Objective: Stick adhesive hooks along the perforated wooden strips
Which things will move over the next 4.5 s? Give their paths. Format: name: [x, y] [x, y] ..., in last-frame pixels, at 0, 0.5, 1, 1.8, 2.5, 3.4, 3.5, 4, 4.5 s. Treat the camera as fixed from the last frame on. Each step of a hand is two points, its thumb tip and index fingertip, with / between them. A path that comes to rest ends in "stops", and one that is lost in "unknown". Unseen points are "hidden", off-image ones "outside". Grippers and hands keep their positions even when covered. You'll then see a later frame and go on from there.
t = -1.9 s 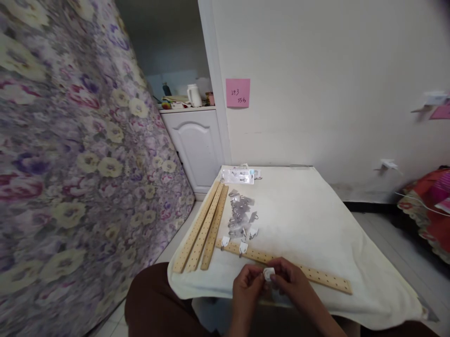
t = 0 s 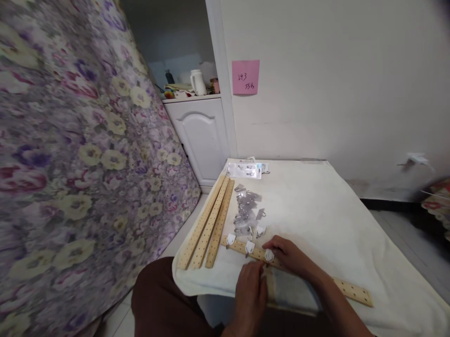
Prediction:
right hand: [274, 249]/[265, 250] [275, 250]/[266, 250] [275, 250]/[265, 249] [277, 255]/[266, 250] [275, 257]/[265, 251] [276, 255]/[269, 246] [275, 258]/[269, 247] stops

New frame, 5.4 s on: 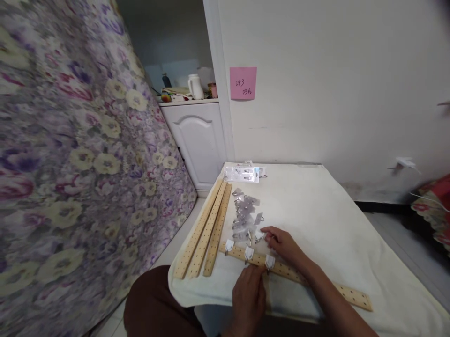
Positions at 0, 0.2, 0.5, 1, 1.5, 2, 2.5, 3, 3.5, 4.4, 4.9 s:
white adhesive hook: [259, 234] [262, 234] [278, 239] [290, 254] [292, 277] [296, 292] [304, 286] [298, 267] stops
left hand: [258, 282]/[267, 270] [258, 283]/[267, 271] [259, 282]/[267, 270] [278, 283]/[278, 267] [293, 285]/[290, 284] [295, 289]/[293, 296] [304, 308]/[302, 312] [298, 313]/[306, 320] [292, 304]/[300, 306] [287, 298]/[295, 273] [287, 296]/[295, 274]
right hand: [269, 238]/[262, 233] [271, 236]/[266, 235] [285, 239]/[280, 238] [296, 255]/[292, 249] [300, 279]/[299, 275] [302, 299]/[300, 292] [310, 282]/[300, 276] [304, 263]/[293, 261] stops

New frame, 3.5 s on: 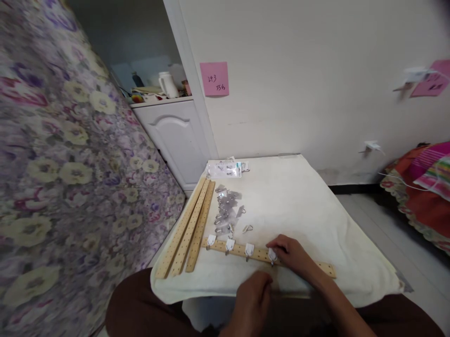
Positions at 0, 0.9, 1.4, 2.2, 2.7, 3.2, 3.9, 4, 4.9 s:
left hand: [267, 286]/[274, 287] [263, 282]/[270, 258] [263, 281]/[271, 259] [263, 279]/[272, 257] [263, 278]/[272, 258] [263, 276]/[272, 259] [261, 276]/[269, 258] [261, 276]/[269, 262] [263, 281]/[270, 277]
right hand: [276, 248]/[267, 248] [276, 248]/[268, 248] [276, 248]/[268, 248] [276, 248]/[268, 249] [276, 250]/[269, 250] [275, 254]/[269, 250] [277, 251]/[270, 245] [279, 246]/[272, 242] [251, 228]/[251, 229]

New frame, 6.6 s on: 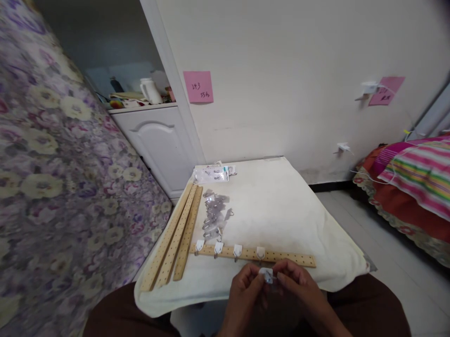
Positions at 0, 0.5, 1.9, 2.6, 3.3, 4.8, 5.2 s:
white adhesive hook: [266, 275] [266, 273] [261, 271] [270, 276] [274, 282] [282, 254] [283, 254]
left hand: [266, 271]/[264, 281] [265, 273]/[264, 279] [265, 275]/[265, 288] [276, 278]/[280, 289] [281, 284]/[282, 297] [284, 297]/[290, 298] [281, 294]/[289, 292]
right hand: [278, 274]/[275, 275] [276, 275]/[276, 276] [269, 286]/[266, 275] [277, 276]/[276, 275] [281, 280]/[277, 279] [285, 250]/[285, 252] [287, 249]/[285, 251]

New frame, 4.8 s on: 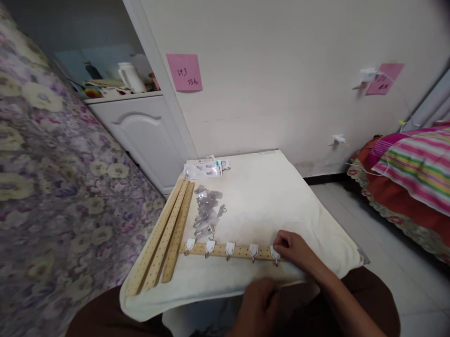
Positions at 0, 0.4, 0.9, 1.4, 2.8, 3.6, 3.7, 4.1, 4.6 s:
left hand: [276, 297]/[283, 298] [273, 294]/[282, 292] [268, 285]/[275, 262] [266, 281]/[276, 259] [269, 276]/[278, 258] stops

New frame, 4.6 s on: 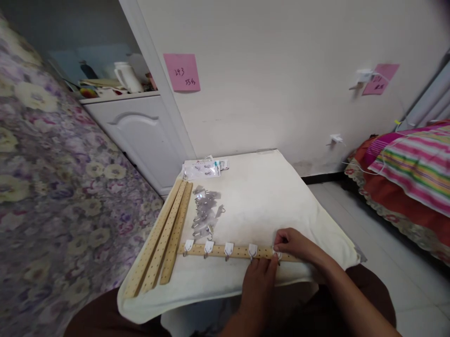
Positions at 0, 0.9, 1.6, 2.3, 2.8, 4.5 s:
white adhesive hook: [210, 230] [210, 230] [210, 230] [210, 230] [210, 230] [221, 224]
left hand: [267, 275]/[277, 257] [267, 282]/[276, 268] unknown
right hand: [278, 249]/[278, 249] [278, 238]/[281, 243] [257, 248]/[252, 244] [255, 248]/[250, 248] [255, 249]/[251, 250] [220, 227]/[225, 226]

